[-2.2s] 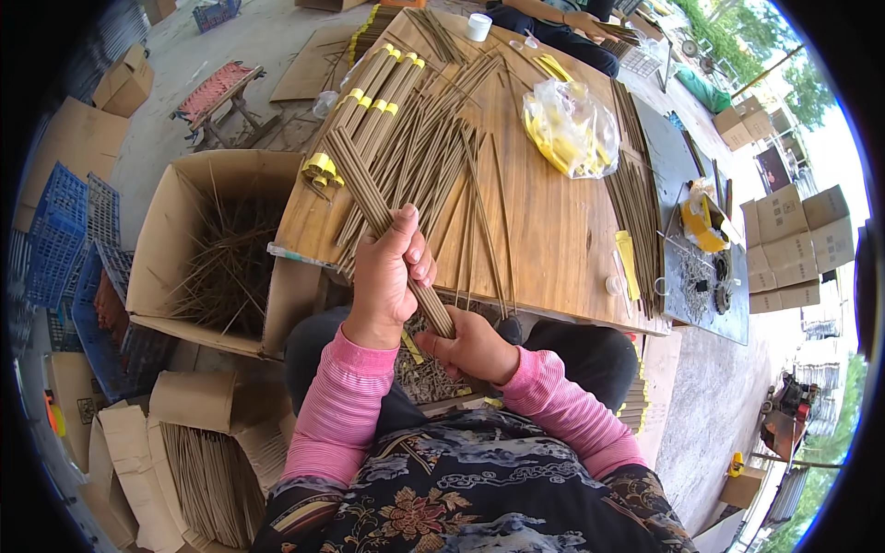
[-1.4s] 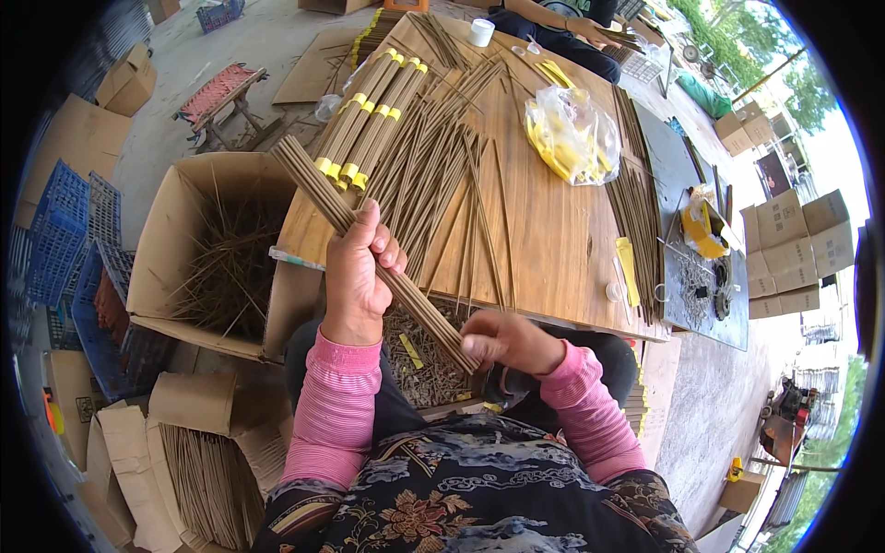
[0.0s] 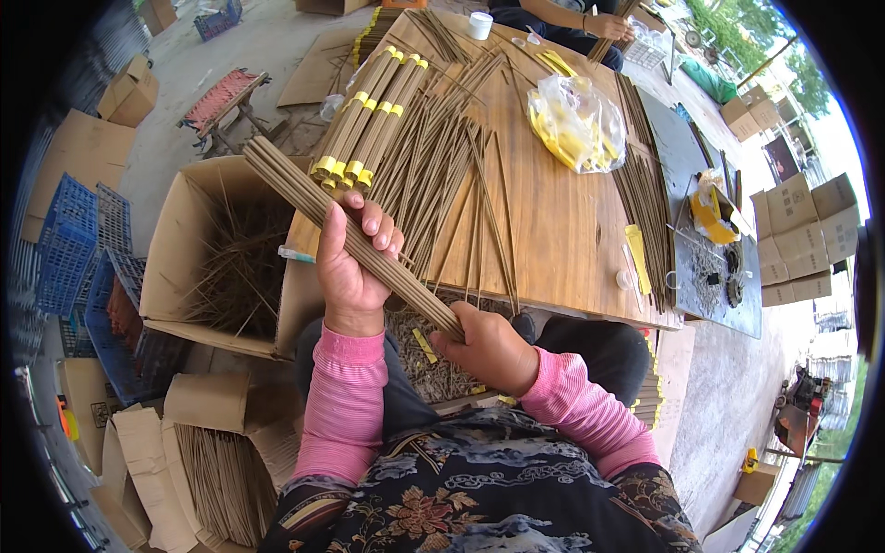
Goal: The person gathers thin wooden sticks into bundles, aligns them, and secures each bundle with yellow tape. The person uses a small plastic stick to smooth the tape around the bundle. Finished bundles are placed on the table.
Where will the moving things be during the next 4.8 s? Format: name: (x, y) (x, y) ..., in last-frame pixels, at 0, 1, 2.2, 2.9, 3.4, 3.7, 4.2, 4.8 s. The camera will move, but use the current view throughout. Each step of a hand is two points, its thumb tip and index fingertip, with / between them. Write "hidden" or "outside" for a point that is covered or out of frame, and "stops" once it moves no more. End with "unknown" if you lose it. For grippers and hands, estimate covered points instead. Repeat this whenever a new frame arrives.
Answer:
bundle of thin wooden sticks: (362, 249) (404, 238) (384, 253) (396, 254) (393, 256) (394, 256) (393, 256) (385, 257)
thin wooden stick: (507, 218) (507, 218) (507, 208) (436, 227) hidden hidden hidden hidden
left hand: (323, 204)/(358, 203) (202, 220)/(206, 217) (346, 192)/(363, 212) (376, 195)/(386, 220) (372, 196)/(381, 220) (373, 194)/(383, 216) (371, 195)/(379, 217) (361, 196)/(372, 217)
right hand: (432, 341)/(453, 327) (467, 373)/(483, 373) (518, 261)/(528, 268) (468, 318)/(476, 316) (488, 264)/(497, 267) (501, 255)/(513, 262) stops

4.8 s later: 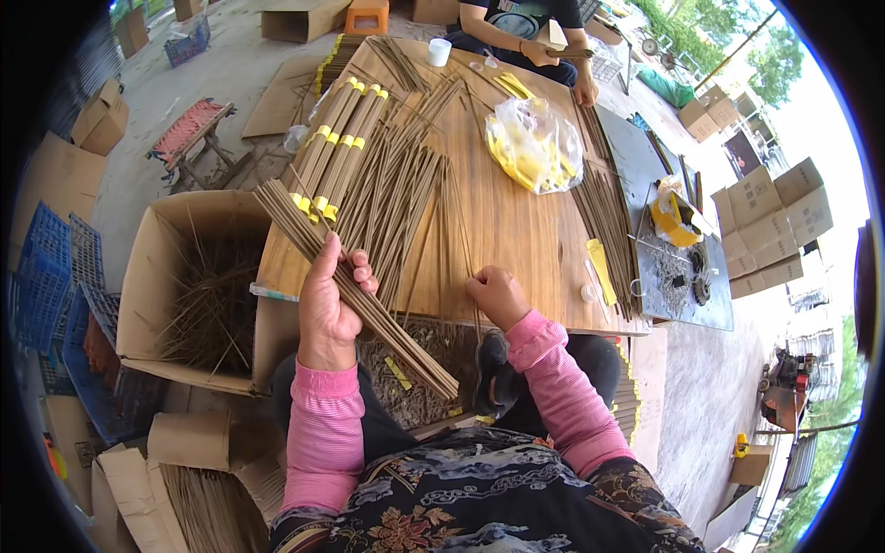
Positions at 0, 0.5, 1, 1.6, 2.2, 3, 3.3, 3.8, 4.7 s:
bundle of thin wooden sticks: (354, 292) (351, 292) (362, 290) (353, 294) (353, 280) (360, 281) (358, 278) (471, 238) (497, 281)
thin wooden stick: (463, 246) (470, 256) (399, 273) (212, 308) (212, 308) (212, 308) (212, 308) hidden hidden
thin wooden stick: (448, 246) (448, 246) (448, 246) (450, 243) (452, 241) (373, 273) hidden hidden hidden
left hand: (328, 233)/(339, 253) (328, 235)/(338, 253) (352, 241)/(360, 247) (326, 236)/(340, 243) (338, 233)/(343, 241) (347, 234)/(353, 238) (350, 235)/(352, 238) (529, 247)/(510, 232) (523, 214)/(509, 223)
right hand: (471, 281)/(479, 287) (478, 279)/(477, 285) (430, 323)/(432, 324) (330, 240)/(323, 237) (453, 274)/(469, 277) (417, 321)/(425, 314) (401, 343)/(412, 305) (450, 272)/(453, 241) (476, 359)/(483, 360)

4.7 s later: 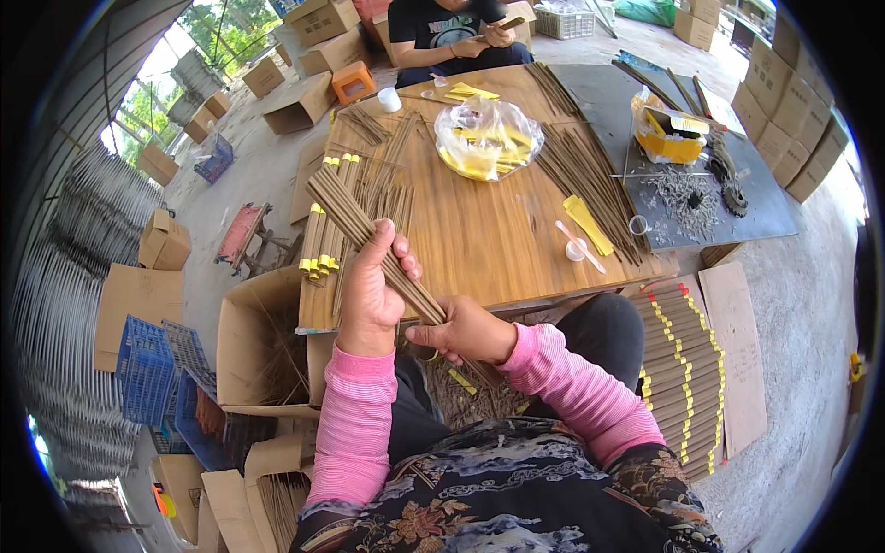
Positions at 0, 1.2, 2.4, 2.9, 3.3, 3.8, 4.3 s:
bundle of thin wooden sticks: (396, 274) (402, 334) (381, 320) (385, 330) (379, 330) (368, 322) (356, 305)
left hand: (383, 220)/(386, 230) (356, 261)/(368, 287) (350, 268)/(361, 292) (346, 267)/(361, 288) (342, 268)/(353, 288) (335, 269)/(350, 292) (329, 264)/(343, 288)
right hand: (409, 338)/(427, 339) (421, 387)/(440, 393) (407, 369)/(423, 354) (404, 377)/(424, 384) (403, 378)/(424, 383) (399, 367)/(409, 369) (384, 352)/(397, 351)

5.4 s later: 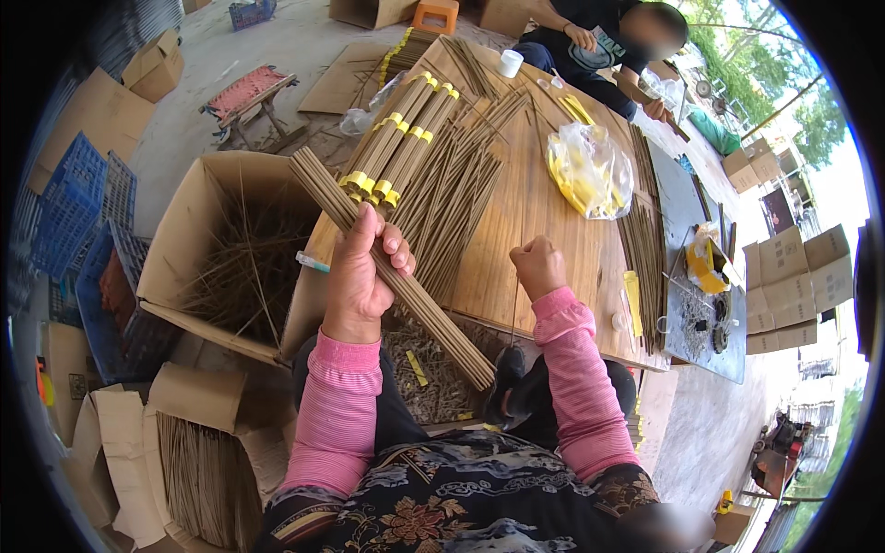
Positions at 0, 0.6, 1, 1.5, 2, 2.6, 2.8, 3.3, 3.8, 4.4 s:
bundle of thin wooden sticks: (393, 271) (415, 283) (415, 281) (405, 276) (413, 277) (536, 252) (533, 255) (561, 285) (545, 287) (555, 323)
thin wooden stick: (520, 256) (416, 238) hidden hidden hidden hidden hidden hidden hidden hidden
left hand: (360, 204)/(373, 231) (385, 212)/(416, 236) (383, 213)/(414, 239) (390, 210)/(396, 234) (404, 215)/(402, 241) (591, 273)/(566, 267) (588, 279)/(563, 271) (607, 214)/(587, 240) (604, 226)/(581, 258) (595, 253)/(575, 293)
right hand: (520, 249)/(527, 253) (446, 298)/(450, 274) (437, 309)/(435, 284) (433, 323)/(437, 286) (432, 360)/(445, 360) (492, 278)/(495, 259) (489, 280)/(490, 271) (518, 357)/(520, 363) (509, 350)/(518, 343) (521, 388)/(515, 382)

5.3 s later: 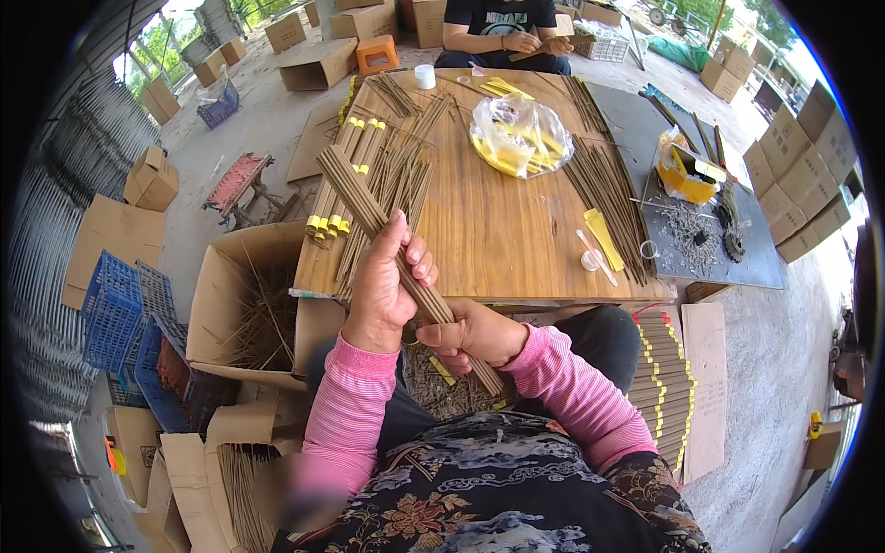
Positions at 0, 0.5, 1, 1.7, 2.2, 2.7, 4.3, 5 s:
bundle of thin wooden sticks: (407, 270) (376, 246) (405, 223) (370, 263) (360, 269) (358, 269) (338, 269) (335, 267)
left hand: (391, 209)/(402, 240) (372, 205)/(377, 234) (426, 202)/(423, 218) (355, 215)/(365, 242) (339, 230)/(355, 251) (341, 231)/(357, 253) (309, 238)/(325, 255) (320, 239)/(340, 252)
right hand: (422, 336)/(439, 340) (407, 310)/(416, 295) (418, 276)/(425, 265) (412, 330)/(426, 330) (401, 304)/(414, 288) (399, 297)/(407, 292) (370, 320)/(386, 316) (379, 303)/(395, 287)

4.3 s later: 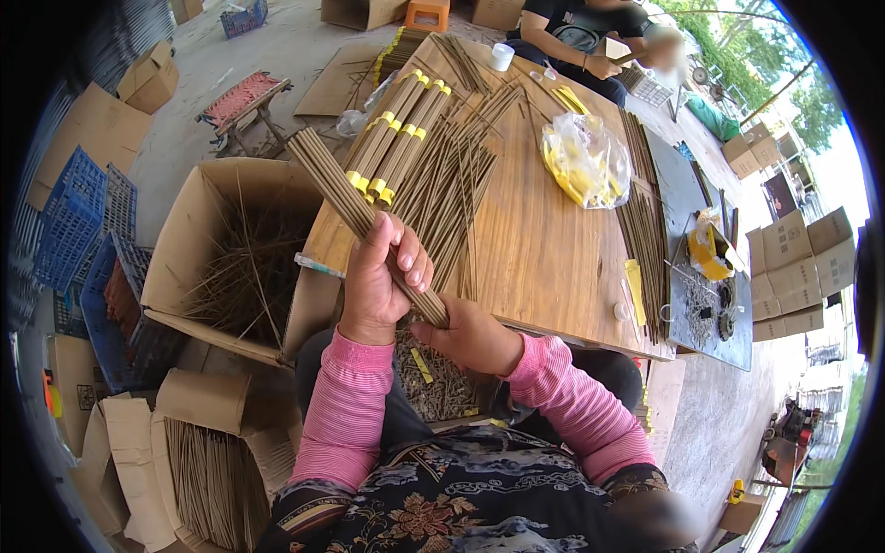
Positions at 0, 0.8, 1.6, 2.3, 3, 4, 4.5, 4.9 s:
bundle of thin wooden sticks: (393, 260) (389, 255) (399, 255) (392, 260) (364, 245) (544, 240) (563, 265) (601, 308)
thin wooden stick: hidden hidden hidden (474, 244) (506, 251) hidden hidden hidden
left hand: (372, 211)/(386, 240) (384, 216)/(401, 238) (401, 222)/(415, 249) (370, 211)/(396, 239) (343, 199)/(358, 232) (574, 245)/(551, 256) (624, 282)/(599, 296) (747, 320)/(695, 314)
right hand: (414, 331)/(429, 327) (434, 315)/(454, 298) (440, 311)/(456, 299) (458, 334)/(463, 324) (502, 277)/(508, 279) (579, 270)/(568, 267) (525, 321)/(532, 300) (534, 330)/(532, 314)

